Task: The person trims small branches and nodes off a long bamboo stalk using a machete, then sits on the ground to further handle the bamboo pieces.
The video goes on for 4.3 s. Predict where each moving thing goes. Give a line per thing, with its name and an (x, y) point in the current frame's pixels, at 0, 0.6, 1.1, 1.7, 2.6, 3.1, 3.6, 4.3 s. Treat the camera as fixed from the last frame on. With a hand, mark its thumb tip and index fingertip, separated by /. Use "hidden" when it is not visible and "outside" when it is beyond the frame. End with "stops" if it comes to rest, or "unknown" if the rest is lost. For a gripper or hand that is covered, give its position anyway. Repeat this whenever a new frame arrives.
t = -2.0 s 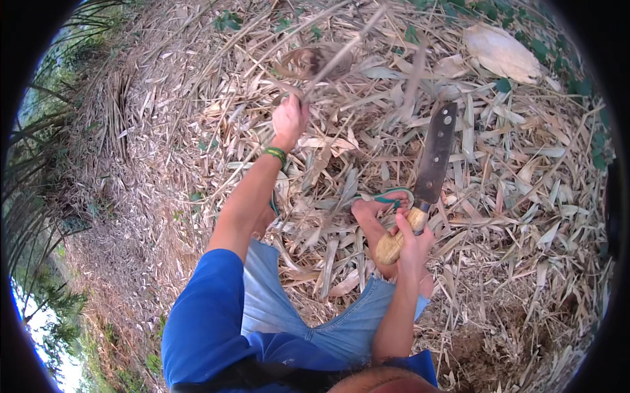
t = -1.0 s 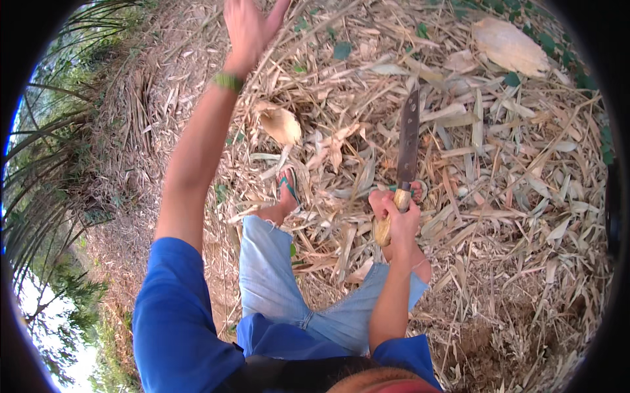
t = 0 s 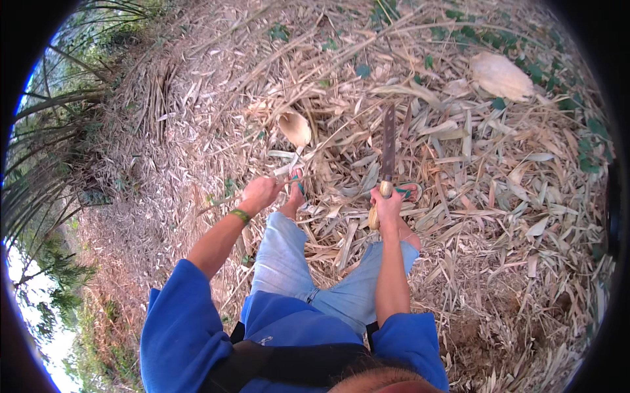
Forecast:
machete with wooden handle: (388, 167) (294, 163) (167, 118) (303, 166) (473, 305) (497, 372) (487, 385) (462, 391)
small thin bamboo twig: (281, 185) (99, 97) (66, 98) hidden hidden hidden hidden hidden
left hand: (283, 184)/(271, 188) (80, 131)/(86, 137) (50, 109)/(64, 111) unknown
right hand: (374, 189)/(376, 189) (289, 211)/(303, 205) (168, 147)/(174, 141) (297, 206)/(302, 207) (450, 303)/(446, 304) (476, 373)/(475, 376) (470, 384)/(469, 388) (452, 389)/outside

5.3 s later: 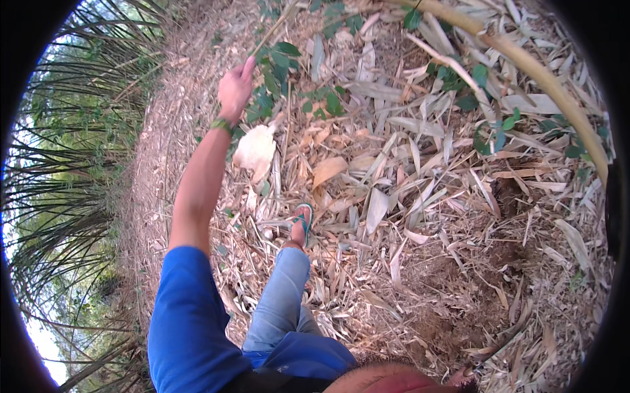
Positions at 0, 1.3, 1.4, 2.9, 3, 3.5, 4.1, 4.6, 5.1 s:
machete with wooden handle: (495, 349) (342, 325) (309, 333) outside outside (278, 329) (226, 368) (170, 343) (194, 321)
long bamboo stalk: (268, 35) (64, 282) (64, 287) outside outside outside outside outside outside
left hand: (248, 64)/(244, 75) (132, 360)/(142, 365) (133, 362)/(143, 367) outside outside outside outside outside outside
right hand: (467, 365)/(476, 367) (327, 341)/(333, 332) (301, 348)/(307, 339) outside outside (314, 349)/(319, 336) (236, 356)/(247, 351) (219, 367)/(217, 364) (244, 345)/(248, 339)

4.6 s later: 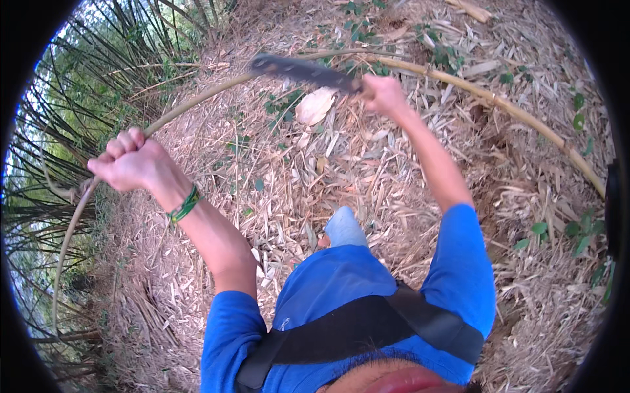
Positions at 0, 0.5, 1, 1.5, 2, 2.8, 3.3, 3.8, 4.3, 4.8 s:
machete with wooden handle: (330, 79) (337, 92) (342, 132) (254, 126) (170, 138) (215, 86) (285, 197) (235, 193) (232, 197) (248, 183)
long bamboo stalk: (153, 129) (153, 166) (157, 163) (118, 186) (176, 151) (178, 203) (167, 310) (135, 293) (136, 251) (149, 267)
left hand: (91, 168)/(112, 166) (101, 188)/(123, 196) (99, 180)/(120, 188) (64, 210)/(83, 195) unknown
right hand: (370, 95)/(372, 90) (375, 108)/(379, 104) (366, 153)/(369, 150) (261, 165)/(264, 161) (137, 123)/(144, 121) (217, 66)/(212, 77) (283, 209)/(288, 209) (246, 208)/(252, 207) (241, 202)/(243, 202) (255, 202)/(257, 202)

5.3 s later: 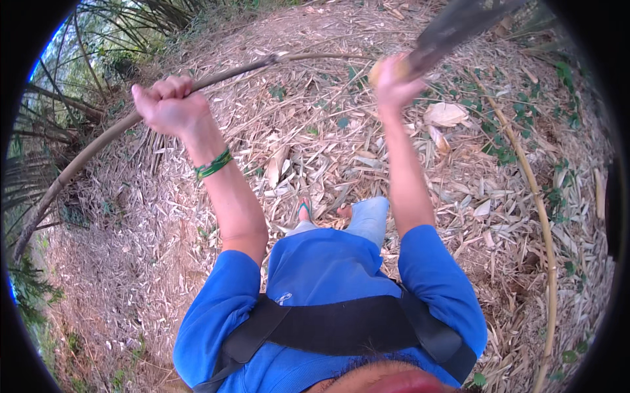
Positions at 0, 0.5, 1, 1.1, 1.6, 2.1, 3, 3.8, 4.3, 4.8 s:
machete with wooden handle: (438, 41) (356, 86) (340, 138) (334, 143) (349, 132) (334, 93) (402, 23) (345, 87) (360, 42) (304, 164)
long bamboo stalk: (212, 80) (205, 99) (199, 93) (190, 95) (184, 24) (186, 16) (185, 54) (183, 61) (165, 97) (118, 142)
left hand: (133, 95)/(158, 108) (136, 107)/(158, 123) (149, 86)/(167, 105) (125, 104)/(146, 120) (86, 22)/(113, 42) (123, 13)/(147, 13) (130, 24)/(143, 51) (137, 53)/(148, 57) (119, 92)/(133, 105) (120, 112)/(139, 129)
right hand: (380, 64)/(383, 63) (352, 110)/(352, 109) (336, 153)/(337, 155) (329, 163)/(330, 164) (339, 153)/(340, 156) (327, 101)/(331, 102) (362, 60)/(366, 62) (336, 96)/(342, 95) (347, 72)/(349, 71) (306, 179)/(307, 180)

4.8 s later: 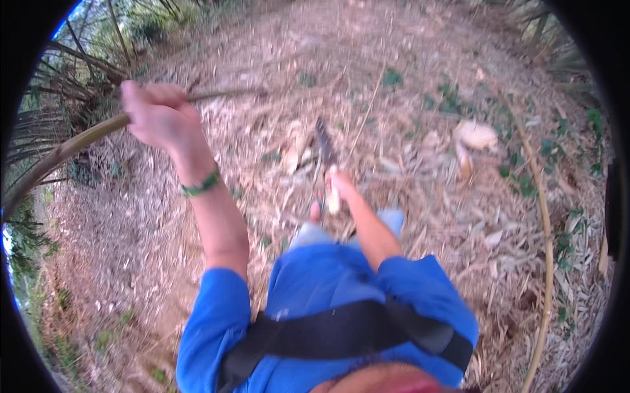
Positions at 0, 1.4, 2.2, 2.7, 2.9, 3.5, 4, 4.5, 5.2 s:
machete with wooden handle: (328, 159) (414, 199) (400, 189) (395, 157) (394, 145) (348, 133) (322, 134) (323, 126) (305, 112)
long bamboo stalk: (123, 120) (362, 132) (319, 140) (228, 180) (151, 191) (203, 197) (210, 155) (215, 131) (257, 92)
thin bamboo piece with side twig: (362, 123) (378, 114) (325, 135) (292, 131) (202, 125) (240, 104) (237, 96) (242, 86) (289, 48)
left hand: (129, 84)/(150, 106) (370, 133)/(360, 133) (331, 139)/(329, 142) (237, 190)/(237, 198) (156, 197)/(155, 201) (210, 195)/(209, 199) (223, 154)/(229, 164) (228, 127)/(233, 143) (270, 89)/(265, 98)
right hand: (327, 175)/(328, 176) (397, 208)/(398, 208) (389, 204)/(389, 207) (386, 178)/(387, 179) (384, 163)/(385, 165) (349, 157)/(351, 157) (352, 144)/(350, 134) (352, 135)/(349, 126) (342, 104)/(337, 100)

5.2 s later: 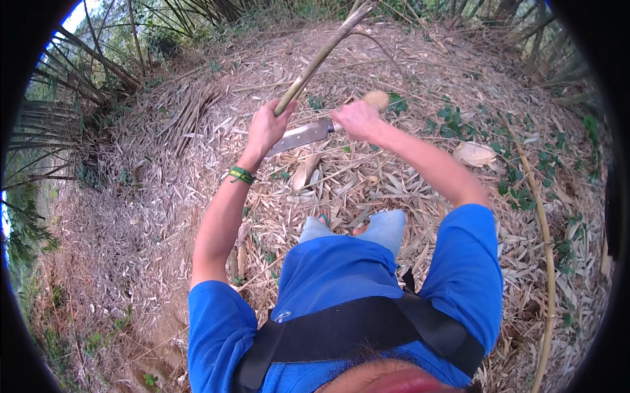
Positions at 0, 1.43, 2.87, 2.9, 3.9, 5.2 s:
machete with wooden handle: (320, 129) (361, 72) (398, 95) (408, 97) (392, 81) (364, 90)
long bamboo stalk: (282, 106) (278, 63) (186, 129) (184, 139) hidden hidden
thin bamboo piece with side twig: (310, 71) (340, 83) (360, 76) (368, 81) (335, 86) (283, 18)
left hand: (293, 104)/(287, 112) (293, 51)/(301, 61) (169, 121)/(185, 115) (158, 133)/(173, 125) (308, 164)/(308, 159) outside
right hand: (353, 123)/(348, 119) (334, 106)/(338, 102) (365, 115)/(373, 112) (371, 120)/(381, 117) (352, 87)/(367, 88) (342, 111)/(349, 115)

